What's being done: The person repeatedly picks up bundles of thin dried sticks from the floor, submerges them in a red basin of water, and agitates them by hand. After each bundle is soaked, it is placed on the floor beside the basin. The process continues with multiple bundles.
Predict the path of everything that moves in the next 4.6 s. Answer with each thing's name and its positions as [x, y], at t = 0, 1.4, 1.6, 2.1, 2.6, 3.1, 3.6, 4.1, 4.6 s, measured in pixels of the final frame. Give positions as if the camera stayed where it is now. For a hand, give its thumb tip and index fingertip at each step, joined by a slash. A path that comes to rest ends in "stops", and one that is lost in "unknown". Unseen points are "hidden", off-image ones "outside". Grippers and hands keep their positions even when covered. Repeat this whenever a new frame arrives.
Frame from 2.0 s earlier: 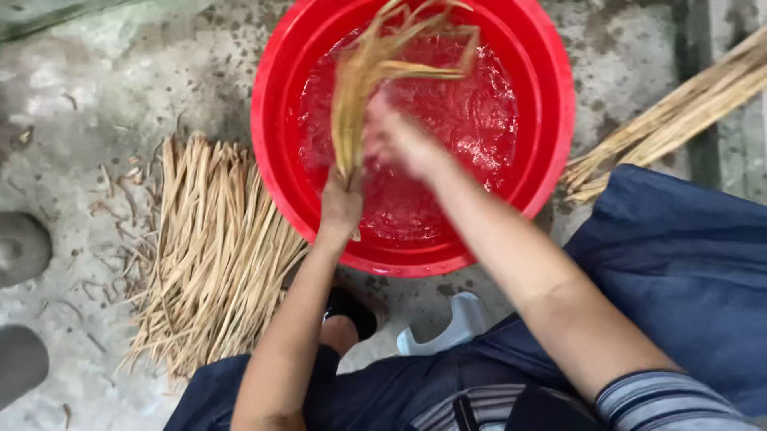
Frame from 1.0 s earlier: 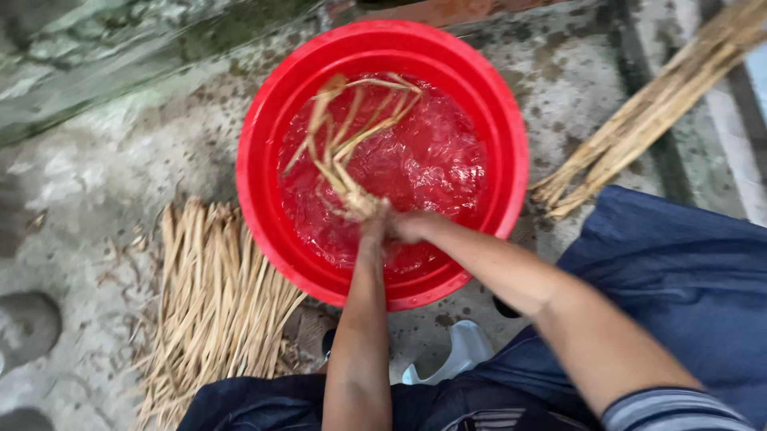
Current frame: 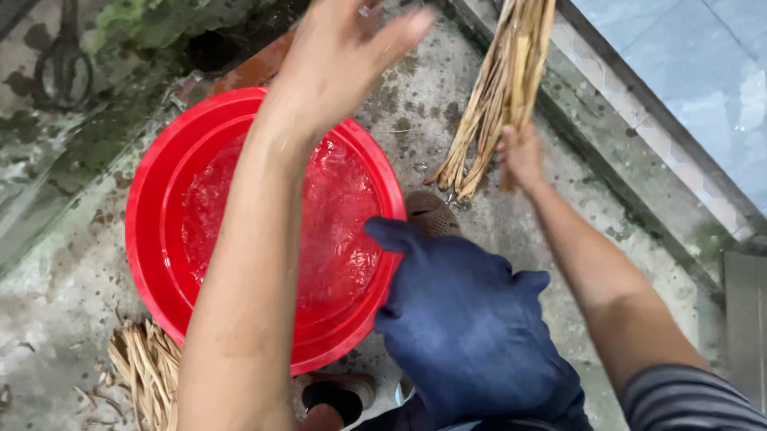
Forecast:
bundle of dried sticks: hidden hidden hidden [223, 376] outside [16, 421] [239, 206] [235, 217] [233, 220]
left hand: [410, 43]/outside [225, 385]/[195, 402] [245, 379]/[196, 394] [242, 371]/[226, 385] outside [100, 372]/[107, 365] [262, 254]/[237, 261] [295, 244]/[313, 244] [287, 250]/[301, 233]
right hand: [505, 123]/[505, 125] [347, 124]/[330, 102] [303, 172]/[275, 160] [335, 194]/[320, 178] [348, 188]/[333, 170] [233, 342]/[88, 307] [316, 178]/[324, 175] [292, 234]/[305, 213] [276, 256]/[268, 250]

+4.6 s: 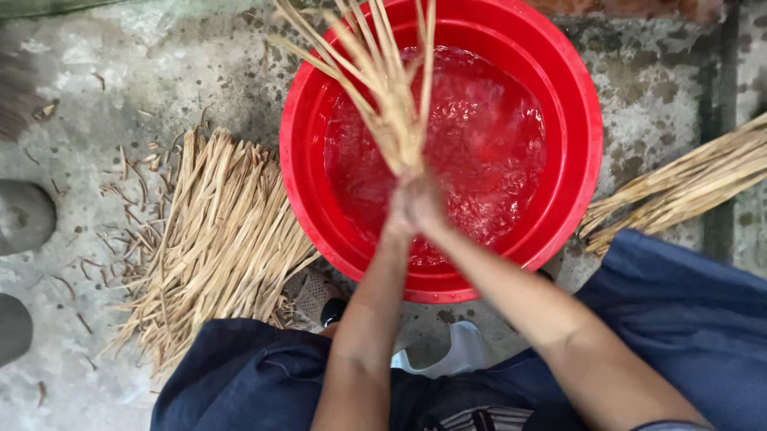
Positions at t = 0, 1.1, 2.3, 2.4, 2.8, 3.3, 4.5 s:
bundle of dried sticks: [395, 114] [414, 109] [389, 123] [401, 127] [393, 129] [401, 128] [400, 148]
left hand: [408, 176]/[426, 169] [439, 198]/[420, 186] [395, 169]/[415, 155] [401, 162]/[425, 153] [405, 163]/[427, 157] [417, 158]/[421, 149] [386, 154]/[409, 142]
right hand: [406, 174]/[401, 164] [437, 142]/[444, 140] [413, 139]/[409, 147] [415, 141]/[410, 149] [413, 144]/[411, 148] [427, 150]/[433, 134] [393, 150]/[390, 141]

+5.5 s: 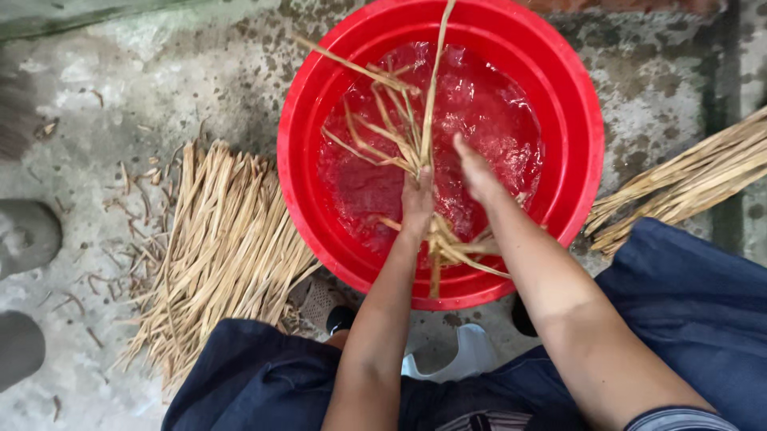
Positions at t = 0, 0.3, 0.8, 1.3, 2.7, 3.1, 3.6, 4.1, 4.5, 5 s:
bundle of dried sticks: [419, 174] [458, 188] [411, 198] [417, 204] [392, 117] [406, 109] [394, 128] [392, 139] [412, 136] [396, 113]
left hand: [435, 172]/[430, 174] [474, 208]/[468, 201] [387, 154]/[416, 144] [391, 160]/[415, 144] [371, 152]/[342, 132] [408, 178]/[412, 182] [416, 197]/[417, 201] [435, 207]/[428, 209] [448, 222]/[450, 219] [425, 213]/[425, 218]
right hand: [445, 135]/[443, 144] [435, 170]/[441, 163] [399, 146]/[407, 128] [397, 150]/[395, 128] [437, 171]/[447, 148] [437, 172]/[441, 163] [447, 184]/[449, 185] [441, 213]/[445, 212] [444, 236]/[439, 233] [429, 176]/[438, 159]

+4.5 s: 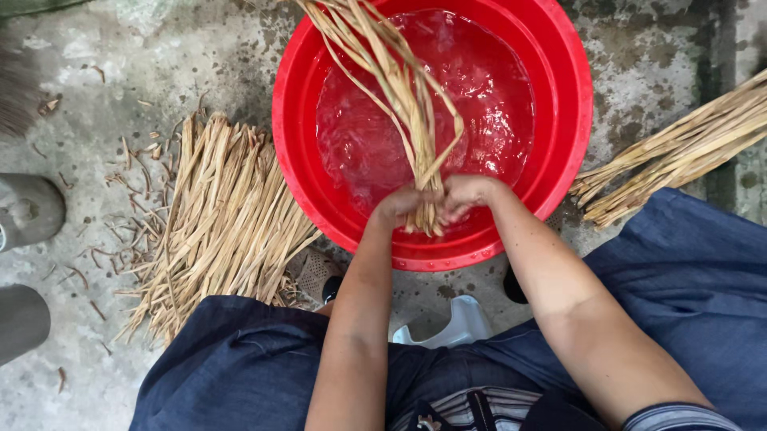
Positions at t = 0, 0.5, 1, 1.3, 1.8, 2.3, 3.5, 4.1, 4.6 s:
bundle of dried sticks: [407, 108] [391, 85] [459, 113] [403, 74] [438, 78] [427, 113] [404, 76] [422, 94] [447, 114]
left hand: [442, 193]/[445, 191] [420, 187]/[421, 192] [413, 192]/[417, 179] [371, 142]/[377, 164] [381, 183]/[386, 176] [400, 164]/[399, 196] [377, 184]/[384, 201] [351, 204]/[363, 217] [420, 226]/[420, 203]
right hand: [439, 209]/[434, 207] [423, 146]/[433, 132] [516, 30]/[492, 44] [381, 99]/[372, 97] outside [458, 54]/[420, 69] [378, 127]/[373, 108] [563, 11]/[493, 5] [432, 66]/[430, 63]

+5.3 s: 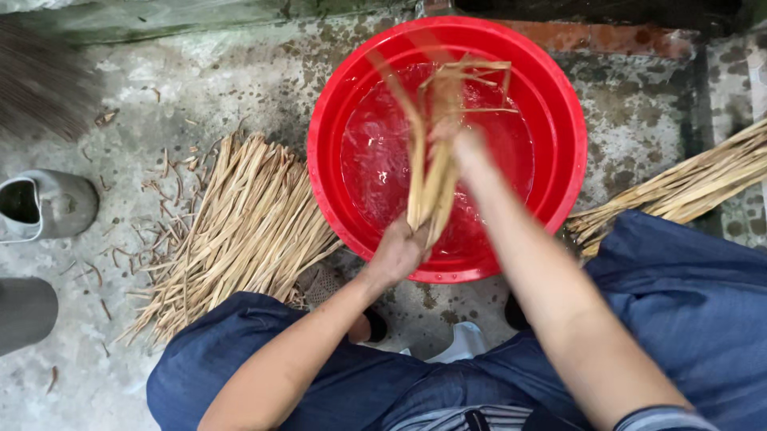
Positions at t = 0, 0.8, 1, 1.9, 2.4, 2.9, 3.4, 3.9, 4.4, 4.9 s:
bundle of dried sticks: [437, 150] [445, 124] [407, 114] [438, 151] [468, 153] [587, 73] [760, 188] [746, 179] hidden hidden
left hand: [428, 226]/[432, 228] [431, 197]/[431, 199] [420, 180]/[421, 176] [446, 198]/[434, 211] [414, 122]/[412, 117] outside [726, 92]/[737, 50] [395, 116]/[395, 103] [259, 217]/[246, 213] [306, 250]/[277, 226]
right hand: [443, 125]/[437, 125] [477, 108]/[461, 109] [433, 146]/[423, 150] [432, 227]/[436, 231] [548, 166]/[548, 168] [755, 162]/[755, 123] [665, 226]/[676, 222] [626, 228]/[652, 231] unknown

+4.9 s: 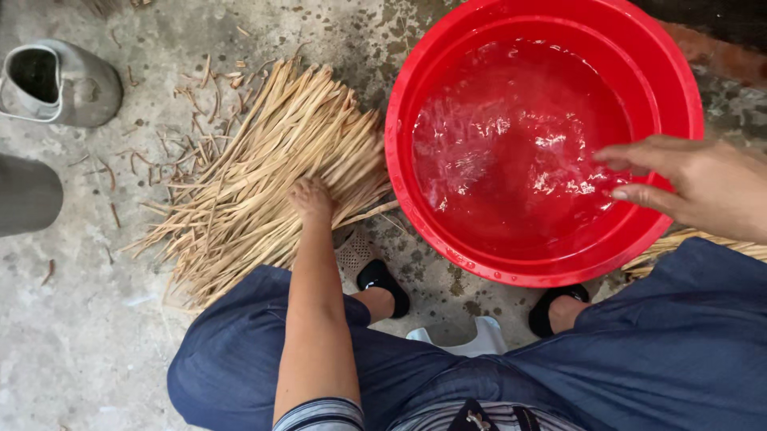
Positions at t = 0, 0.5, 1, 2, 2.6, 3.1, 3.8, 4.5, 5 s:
bundle of dried sticks: hidden [308, 172] [262, 143] [497, 108] [465, 94] [480, 87] [486, 77] [510, 112] [480, 106]
left hand: [337, 204]/[312, 172] [322, 188]/[304, 173] [282, 158]/[264, 144] [471, 158]/[480, 112] [489, 169]/[486, 191] [495, 163]/[512, 175] [453, 142]/[471, 157] [508, 223]/[502, 210] [489, 132]/[518, 134]
right hand: [623, 193]/[606, 151] [641, 181]/[631, 144] [654, 188]/[647, 154] [565, 153]/[576, 137] [501, 176]/[495, 182] [514, 150]/[505, 151] [464, 163]/[457, 145] [495, 157]/[496, 154] [463, 154]/[463, 141]

